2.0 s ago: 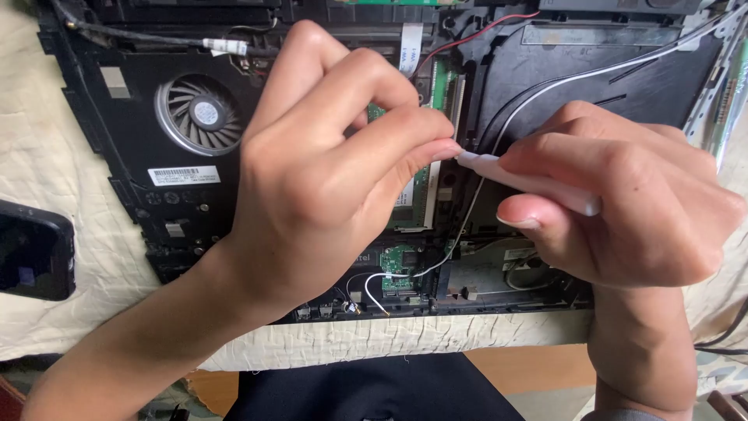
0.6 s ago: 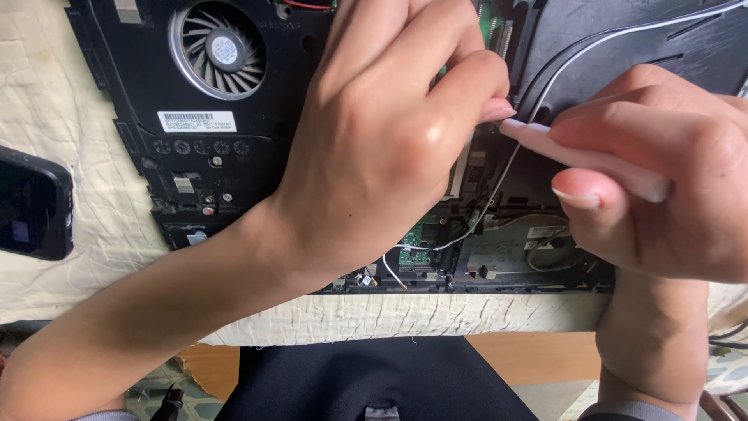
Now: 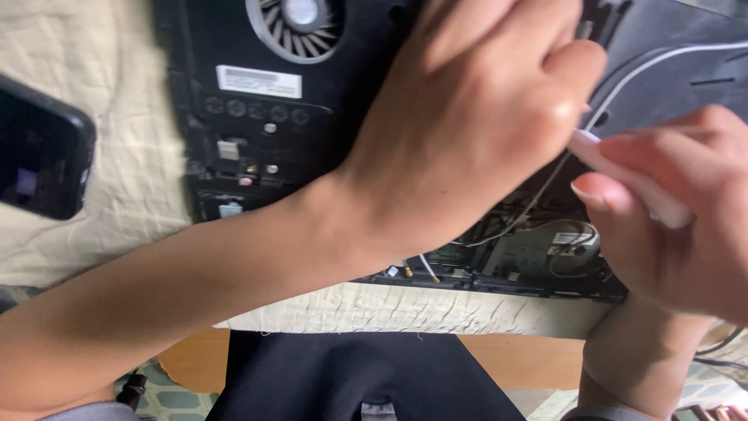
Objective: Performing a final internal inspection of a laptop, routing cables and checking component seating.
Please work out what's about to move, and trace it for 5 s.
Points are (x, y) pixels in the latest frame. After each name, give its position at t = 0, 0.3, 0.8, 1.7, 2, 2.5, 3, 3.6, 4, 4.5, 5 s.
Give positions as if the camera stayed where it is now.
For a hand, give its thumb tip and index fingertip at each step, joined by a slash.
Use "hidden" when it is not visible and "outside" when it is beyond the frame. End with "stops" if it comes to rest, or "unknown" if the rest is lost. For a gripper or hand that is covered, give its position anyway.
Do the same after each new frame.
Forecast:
white precision screwdriver: (629, 178) (595, 202) (583, 202) (588, 214) (599, 224) (597, 204) (606, 172) (610, 184) (627, 186) outside outside
left hand: (550, 47)/(528, 101) (533, 27)/(519, 103) (525, 37)/(524, 98) outside/(583, 25) (565, 98)/(551, 137) (560, 91)/(517, 143) (563, 85)/(520, 130) (504, 120)/(515, 143) (515, 122)/(515, 133) (478, 121)/(484, 160) (545, 160)/(547, 154)
right hand: (587, 181)/(615, 137) (543, 204)/(597, 170) (538, 198)/(587, 168) (549, 211)/(584, 183) (556, 214)/(593, 197) (556, 214)/(604, 193) (565, 216)/(616, 193) (569, 217)/(613, 199) (587, 225)/(626, 202) outside outside

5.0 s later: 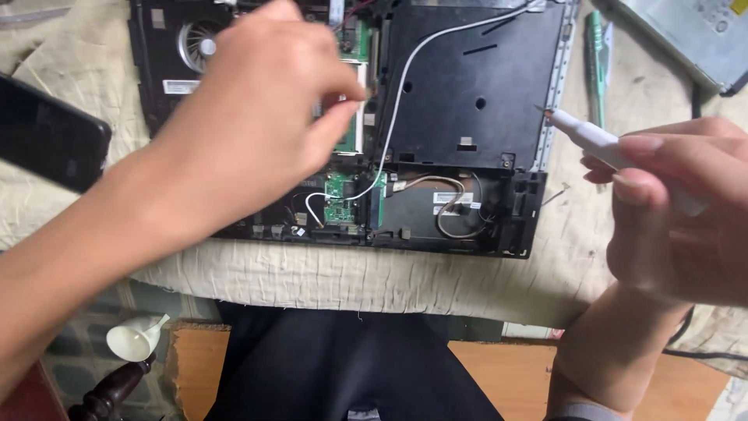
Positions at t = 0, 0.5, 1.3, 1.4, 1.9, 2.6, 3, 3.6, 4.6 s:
white precision screwdriver: (619, 158) (409, 84) (410, 100) (417, 98) (376, 91) (397, 105) (559, 87) (538, 67) (528, 97)
left hand: (359, 106)/(365, 104) (350, 78)/(371, 79) (349, 93)/(345, 97) (359, 96)/(352, 105) (352, 100)/(371, 82) (347, 102)/(362, 94) (365, 80)/(371, 91) (355, 89)/(369, 85) (343, 91)/(370, 90)
right hand: (640, 167)/(639, 148) (396, 82)/(413, 79) (391, 93)/(399, 85) (401, 91)/(409, 86) (375, 103)/(393, 97) (388, 111)/(414, 107) (555, 90)/(566, 62) (597, 40)/(549, 104) (534, 70)/(529, 88)

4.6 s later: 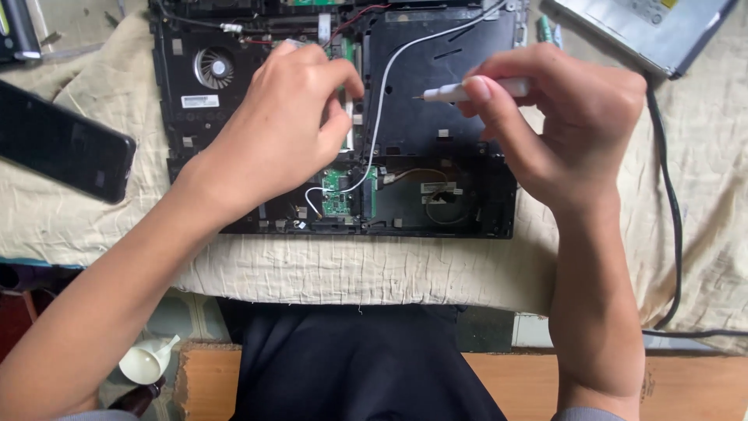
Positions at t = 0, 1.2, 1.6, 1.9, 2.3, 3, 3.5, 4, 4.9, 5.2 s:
white precision screwdriver: (473, 91) (488, 129) (480, 120) (493, 122) (474, 114) (477, 116) (494, 127) (475, 122) (445, 115) (395, 97)
left hand: (330, 103)/(353, 102) (335, 109)/(355, 106) (346, 132)/(353, 122) (339, 125)/(358, 111) (353, 139)/(354, 111) (351, 136)/(363, 104) (347, 137)/(361, 107) (352, 155)/(361, 108) (215, 74)/(226, 59) (204, 81)/(198, 69)
right hand: (474, 69)/(474, 85) (501, 115)/(502, 113) (488, 103)/(491, 104) (508, 103)/(506, 108) (482, 96)/(484, 99) (486, 96)/(489, 101) (509, 115)/(508, 114) (481, 106)/(486, 106) (448, 100)/(455, 101) (388, 102)/(414, 78)

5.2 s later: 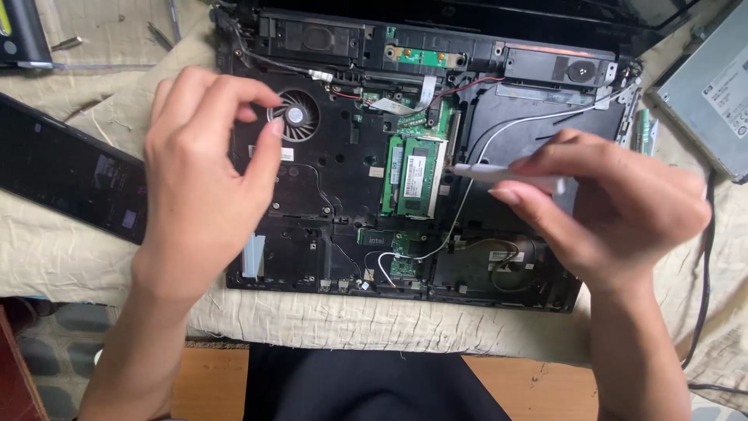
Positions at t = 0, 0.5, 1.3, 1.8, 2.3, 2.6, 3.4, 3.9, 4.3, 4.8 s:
white precision screwdriver: (506, 177) (520, 144) (560, 123) (533, 122) (529, 109) (524, 102) (514, 113) (556, 109) (562, 109) (554, 112)
small metal screwdriver bit: (67, 43) (67, 43) (67, 43) (116, 102) (187, 186) (238, 248) hidden hidden hidden hidden
left hand: (273, 118)/(271, 107) (153, 25)/(161, 15) (1, 98)/outside (76, 58)/(75, 63) (168, 125)/(187, 118) (230, 233)/(232, 229) (74, 2)/(71, 14) outside outside outside
right hand: (497, 181)/(533, 162) (557, 131)/(546, 123) (584, 123)/(568, 110) (536, 121)/(535, 112) (531, 97)/(525, 101) (522, 86)/(521, 95) (517, 92)/(504, 109) (588, 101)/(565, 100) (593, 96)/(566, 99) (575, 102)/(554, 117)

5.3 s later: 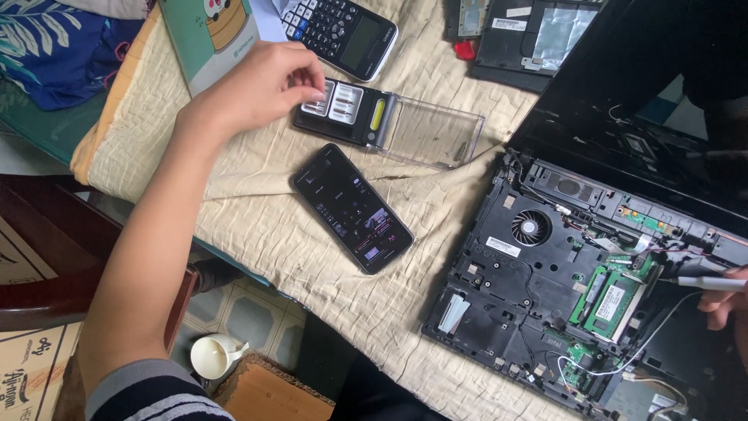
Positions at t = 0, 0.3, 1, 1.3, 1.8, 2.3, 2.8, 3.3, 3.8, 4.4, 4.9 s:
white precision screwdriver: (711, 282) (714, 283) (728, 280) (743, 282) outside outside outside outside outside outside (721, 318)
small metal screwdriver bit: (320, 96) hidden hidden hidden hidden hidden outside outside (677, 290) hidden hidden
left hand: (317, 98)/(322, 95) (326, 69)/(324, 71) (579, 324)/(616, 289) (621, 360)/(718, 328) (725, 321)/(719, 214) outside outside outside (666, 289)/(662, 295) (646, 276)/(641, 290) (627, 270)/(615, 281)
right hand: (742, 277)/(706, 289) (747, 286)/(708, 292) (737, 272)/(716, 273) (743, 275)/(728, 282) outside outside outside outside outside outside/(731, 305) (715, 317)/(719, 310)

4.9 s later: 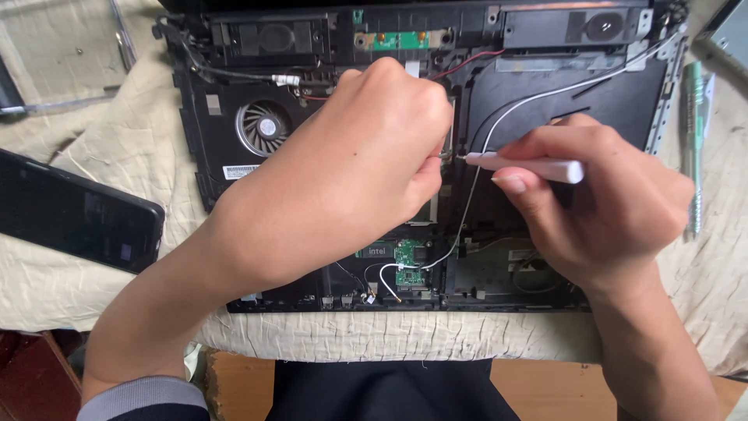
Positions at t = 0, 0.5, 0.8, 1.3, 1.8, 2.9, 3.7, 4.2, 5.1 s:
white precision screwdriver: (520, 165) (531, 171) (530, 175) (508, 177) (512, 179) (515, 180) (520, 175) (515, 181) (509, 181)
left hand: (410, 146)/(390, 172) (430, 134)/(430, 144) (411, 128)/(445, 140) (397, 151)/(441, 141) (427, 132)/(437, 153) (422, 130)/(425, 157) (353, 101)/(353, 115) (358, 111)/(358, 125) (356, 112)/(357, 128)
right hand: (506, 170)/(524, 149) (530, 173)/(542, 148) (526, 182)/(528, 154) (475, 186)/(494, 154) (477, 186)/(502, 150) (473, 192)/(502, 152) (484, 190)/(511, 148) (476, 189)/(504, 151) (476, 183)/(493, 152)

